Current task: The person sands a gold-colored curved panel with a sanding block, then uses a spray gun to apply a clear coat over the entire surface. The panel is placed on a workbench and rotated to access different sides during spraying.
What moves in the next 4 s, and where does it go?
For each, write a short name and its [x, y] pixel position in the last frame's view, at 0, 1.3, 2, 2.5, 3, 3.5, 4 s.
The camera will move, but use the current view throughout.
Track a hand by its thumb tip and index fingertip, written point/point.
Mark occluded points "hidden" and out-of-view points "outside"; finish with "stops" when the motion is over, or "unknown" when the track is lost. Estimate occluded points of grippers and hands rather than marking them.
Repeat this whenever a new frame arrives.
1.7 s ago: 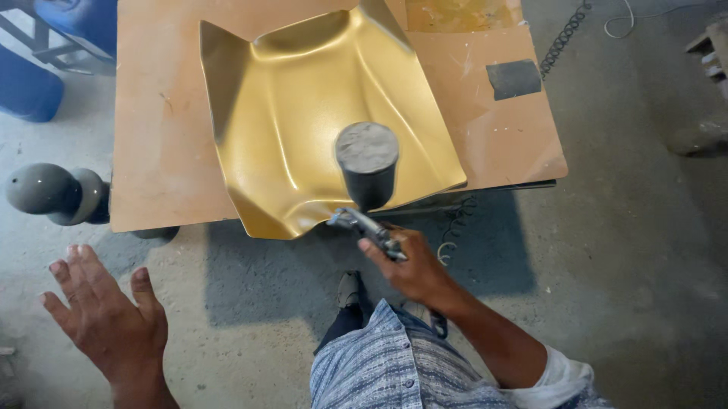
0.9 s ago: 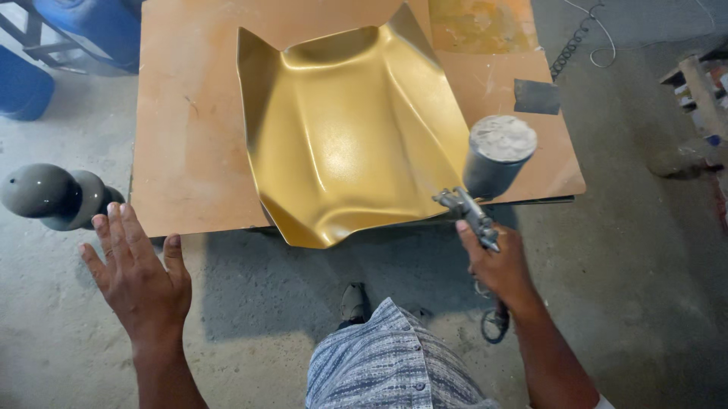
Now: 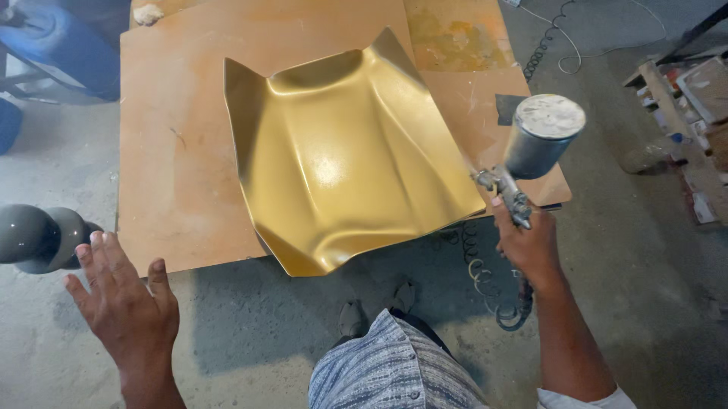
metal spray gun with paint cup and air hose: [519, 176] [469, 128] [380, 121] [355, 89] [480, 58] [495, 78] [573, 230]
left hand: [159, 260]/[106, 238] [156, 252]/[106, 231] [146, 271]/[93, 253] [133, 298]/[78, 288] [147, 279]/[97, 268] [152, 270]/[108, 263] [178, 243]/[135, 222]
right hand: [496, 202]/[499, 215] [448, 157]/[454, 172] [370, 155]/[381, 169] [342, 120]/[357, 141] [452, 82]/[460, 108] [468, 97]/[470, 116] [549, 248]/[544, 267]

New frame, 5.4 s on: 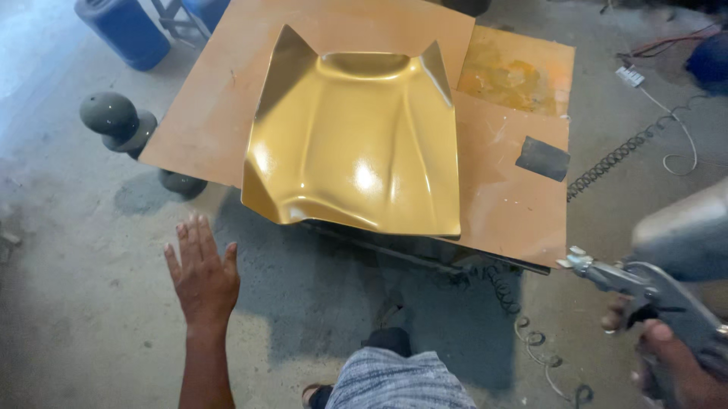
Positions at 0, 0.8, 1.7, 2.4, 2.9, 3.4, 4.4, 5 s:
metal spray gun with paint cup and air hose: [665, 273] hidden outside outside [396, 56] [417, 34] [474, 63] [510, 65]
left hand: [234, 245]/[201, 217] [380, 284]/[334, 275] [288, 338]/[209, 362] [318, 151]/[282, 148] [306, 188]/[266, 187] [308, 197]/[262, 195] [323, 190]/[278, 184] [332, 187]/[289, 180]
right hand: [637, 313]/[627, 298] outside [413, 23]/[417, 38] outside [408, 72]/[416, 76] [429, 52]/[436, 59] [499, 83]/[500, 88] [534, 86]/[530, 93]

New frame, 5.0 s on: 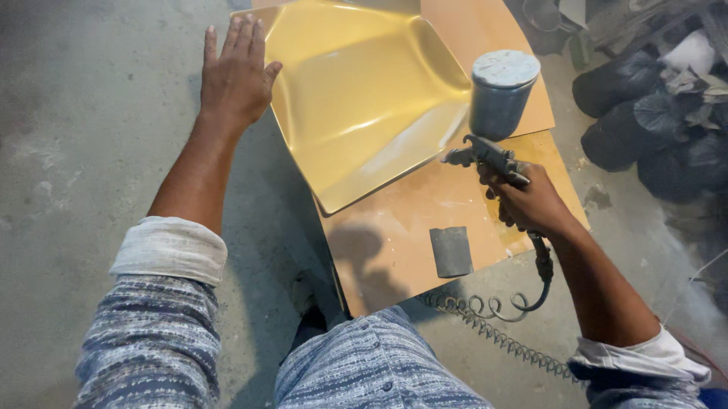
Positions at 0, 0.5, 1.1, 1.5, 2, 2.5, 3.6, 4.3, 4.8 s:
metal spray gun with paint cup and air hose: [493, 141] [582, 117] [517, 196] [448, 234] [581, 134] [656, 79] outside [395, 44] [586, 56]
left hand: [279, 63]/[256, 21] [286, 72]/[267, 30] [285, 73]/[267, 31] [286, 75]/[269, 34] [288, 75]/[271, 31] [293, 77]/[276, 31] [261, 102]/[237, 65] [215, 112]/[188, 76] [294, 124]/[273, 85]
right hand: [489, 177]/[485, 182] [555, 139]/[563, 160] [504, 228]/[509, 235] [450, 268]/[451, 280] [554, 159]/[555, 174] [618, 94]/[604, 120] outside [393, 68]/[400, 89] [566, 73]/[568, 93]

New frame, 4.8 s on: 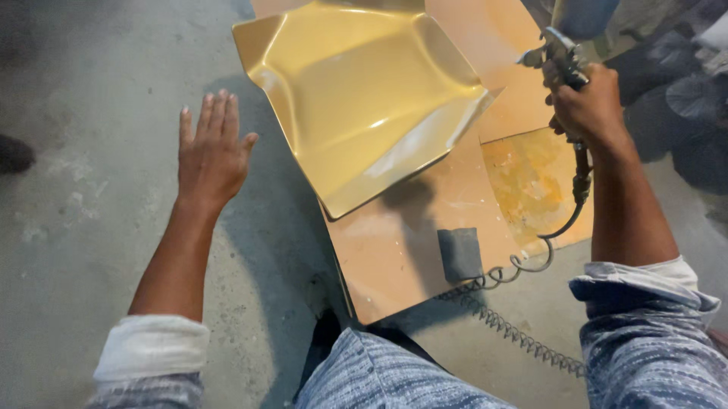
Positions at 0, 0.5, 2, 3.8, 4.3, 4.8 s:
metal spray gun with paint cup and air hose: [564, 48] [493, 146] [631, 195] hidden hidden hidden
left hand: [253, 138]/[229, 99] [349, 162]/[330, 129] [462, 221]/[440, 186] [633, 111]/[627, 76] [635, 55]/[626, 24] outside
right hand: [543, 69]/[549, 90] [490, 165]/[491, 172] [621, 222]/[623, 229] unknown

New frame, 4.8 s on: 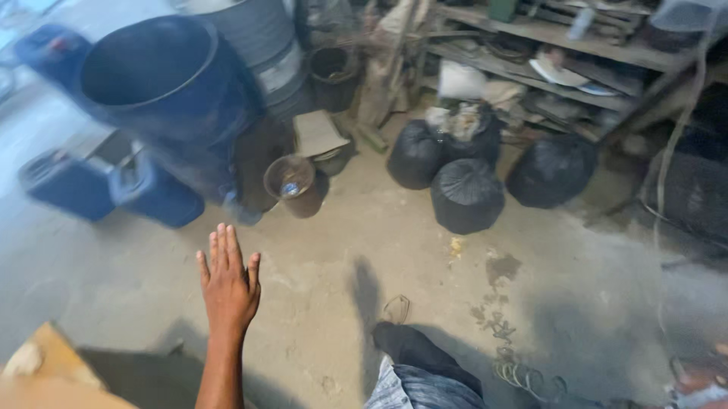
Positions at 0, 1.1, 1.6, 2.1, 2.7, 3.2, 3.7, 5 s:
left hand: [256, 257]/[228, 230] [309, 397]/outside [238, 368]/[249, 407] outside outside outside outside outside

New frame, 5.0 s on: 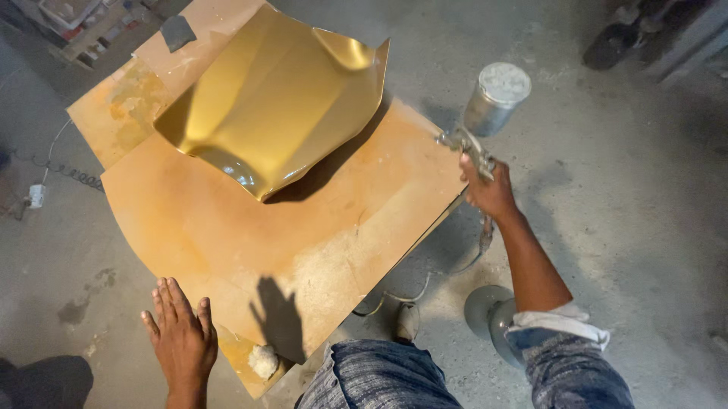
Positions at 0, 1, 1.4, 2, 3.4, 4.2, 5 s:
metal spray gun with paint cup and air hose: [475, 136] [500, 163] [415, 259] [348, 132] [387, 80] [341, 82] [289, 100]
left hand: [204, 300]/[168, 280] [198, 313]/[165, 295] [197, 313]/[165, 293] [257, 194]/[217, 174] [259, 223]/[220, 214] [253, 222]/[219, 214] [241, 220]/[211, 213]
right hand: [462, 159]/[462, 170] [474, 185]/[471, 191] [404, 282]/[401, 275] [347, 153]/[359, 163] [382, 101]/[395, 116] [337, 106]/[349, 119] [292, 127]/[311, 140]

